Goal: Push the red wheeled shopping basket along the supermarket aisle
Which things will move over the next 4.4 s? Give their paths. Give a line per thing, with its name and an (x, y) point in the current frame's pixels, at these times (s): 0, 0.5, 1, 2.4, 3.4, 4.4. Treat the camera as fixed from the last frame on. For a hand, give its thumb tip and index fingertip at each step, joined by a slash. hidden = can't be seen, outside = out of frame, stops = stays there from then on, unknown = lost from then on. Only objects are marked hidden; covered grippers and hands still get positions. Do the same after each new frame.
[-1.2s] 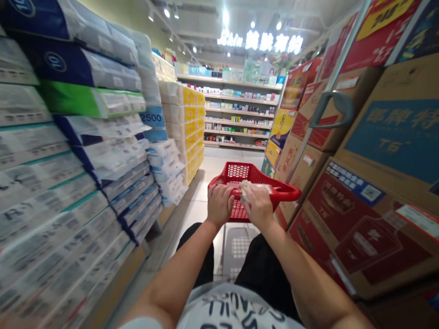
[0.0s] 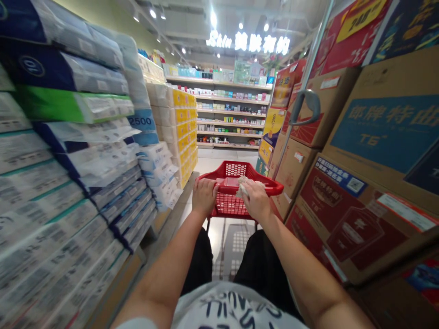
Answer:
red wheeled shopping basket: (235, 188) (234, 187) (233, 187) (227, 182) (235, 180) (237, 180)
crumpled white cloth: (243, 187) (244, 183) (240, 184) (239, 181) (255, 179) hidden
left hand: (218, 186)/(219, 183) (218, 186)/(218, 183) (216, 188)/(217, 185) (236, 185)/(233, 177) (259, 181)/(254, 181) unknown
right hand: (245, 189)/(240, 180) (244, 183)/(242, 178) (240, 186)/(239, 177) (254, 176)/(249, 173) (261, 177)/(259, 183) (260, 179)/(258, 182)

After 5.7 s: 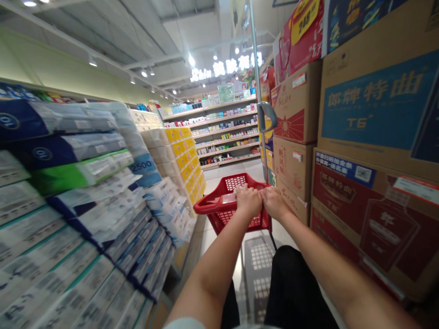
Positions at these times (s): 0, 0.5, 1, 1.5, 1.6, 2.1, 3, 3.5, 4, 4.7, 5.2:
crumpled white cloth: (255, 194) (226, 198) (229, 194) (222, 200) (218, 206) (217, 205) (254, 195) (259, 201) (267, 201) (275, 194) (279, 190)
left hand: (260, 195)/(257, 196) (246, 197)/(246, 193) (240, 201)/(241, 193) (223, 206)/(224, 199) (216, 203)/(217, 199) (215, 202)/(215, 202) (238, 194)/(237, 187) (238, 198)/(237, 194) stops
right hand: (262, 192)/(261, 198) (260, 196)/(259, 201) (261, 196)/(260, 200) (260, 196)/(260, 200) (260, 197)/(259, 200) (261, 197)/(260, 201) (256, 194)/(252, 191) (259, 199)/(258, 196) (267, 202)/(263, 195) unknown

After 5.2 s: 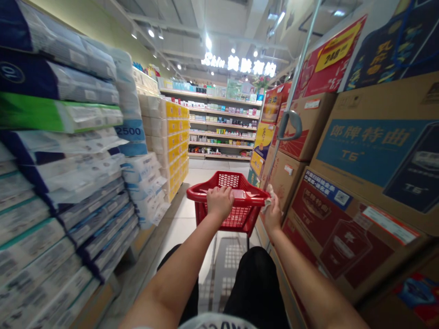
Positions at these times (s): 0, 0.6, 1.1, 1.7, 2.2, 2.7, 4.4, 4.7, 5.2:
red wheeled shopping basket: (228, 199) (228, 201) (227, 202) (225, 202) (226, 202) (228, 203) (234, 210) (231, 203) (232, 199)
crumpled white cloth: (268, 195) (258, 199) (266, 203) (260, 199) (238, 197) (233, 196) (250, 200) (271, 202) (259, 208)
left hand: (232, 192)/(232, 189) (234, 193)/(233, 190) (234, 193)/(233, 190) (236, 193)/(234, 190) (231, 193)/(230, 183) (227, 198)/(225, 191) (234, 205)/(229, 197) (233, 202)/(230, 193) (233, 201)/(231, 192)
right hand: (273, 198)/(272, 190) (259, 195)/(259, 200) (252, 200)/(250, 194) (247, 199)/(245, 191) (237, 193)/(235, 187) (233, 193)/(232, 188) (250, 207)/(249, 196) (250, 196)/(250, 196) (266, 199)/(263, 201)

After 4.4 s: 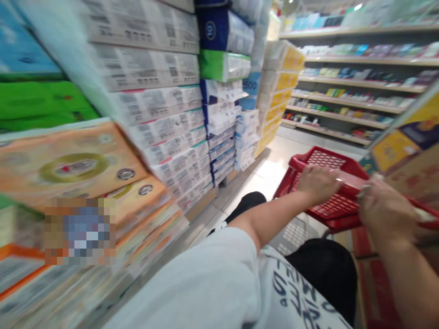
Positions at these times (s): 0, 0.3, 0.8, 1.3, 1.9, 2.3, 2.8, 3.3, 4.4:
red wheeled shopping basket: (336, 187) (335, 178) (339, 176) (340, 178) (339, 178) (337, 177) (340, 179) (337, 180) (322, 162)
crumpled white cloth: (370, 187) (417, 208) (380, 203) (380, 201) (372, 192) (358, 181) (383, 190) (369, 206) (339, 176)
left hand: (342, 182)/(337, 171) (342, 179)/(341, 168) (343, 177)/(343, 167) (344, 179)/(343, 168) (343, 180)/(341, 168) (345, 180)/(342, 169) (345, 186)/(347, 174) (343, 182)/(342, 169) (344, 164)/(345, 158)
right hand: (368, 195)/(368, 183) (376, 183)/(371, 183) (407, 200)/(394, 200) (396, 196)/(389, 194) (367, 191)/(373, 180) (359, 178)/(360, 169) (352, 174)/(357, 163) (377, 205)/(384, 189) (336, 178)/(336, 165)

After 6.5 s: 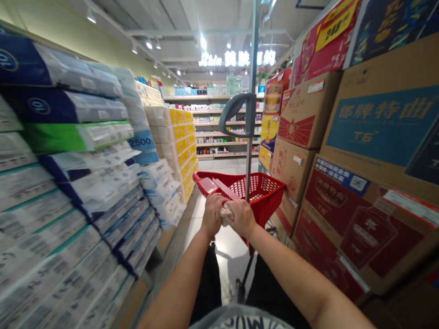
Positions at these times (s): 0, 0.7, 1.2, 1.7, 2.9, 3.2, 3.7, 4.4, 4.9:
crumpled white cloth: (226, 213) (222, 213) (223, 213) (218, 207) (238, 224) (238, 226) (225, 152) (219, 182) (220, 189)
left hand: (221, 203)/(230, 202) (218, 203)/(227, 201) (217, 202)/(226, 202) (214, 198)/(222, 198) (223, 199)/(221, 203) (220, 199)/(219, 202) (219, 200)/(219, 204) (212, 198)/(214, 203) (212, 197)/(214, 203)
right hand: (224, 210)/(226, 205) (222, 212)/(222, 204) (220, 213)/(221, 204) (218, 203)/(219, 202) (240, 229)/(232, 225) (236, 226)/(231, 226) (223, 166)/(218, 157) (217, 187)/(209, 181) (219, 196)/(213, 193)

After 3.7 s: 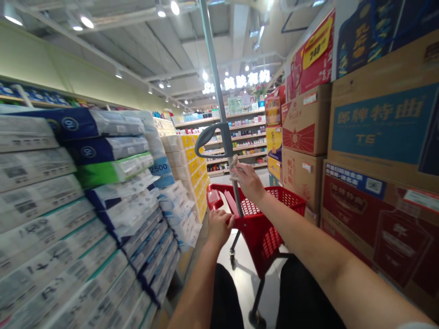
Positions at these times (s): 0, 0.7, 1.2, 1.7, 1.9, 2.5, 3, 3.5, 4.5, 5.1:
red wheeled shopping basket: (259, 216) (257, 214) (257, 213) (256, 213) (257, 213) (257, 214) (258, 213) (258, 213) (255, 211) (252, 210)
crumpled white cloth: (235, 169) (232, 197) (233, 204) (235, 215) (236, 216) (233, 224) (233, 229) (244, 235) (249, 258) (240, 236)
left hand: (234, 215)/(234, 219) (227, 213)/(229, 218) (227, 213)/(229, 219) (228, 213)/(230, 217) (230, 214)/(231, 209) (227, 215)/(228, 216) (227, 217)/(229, 221) (230, 216)/(230, 211) (229, 213)/(230, 215) (222, 210)/(224, 212)
right hand: (234, 182)/(228, 174) (230, 202)/(223, 197) (234, 211)/(227, 208) (236, 216)/(229, 216) (238, 219)/(230, 214) (230, 202)/(228, 204) (233, 217)/(223, 211) (244, 236)/(236, 232) (250, 264)/(244, 263) (241, 235)/(235, 236)

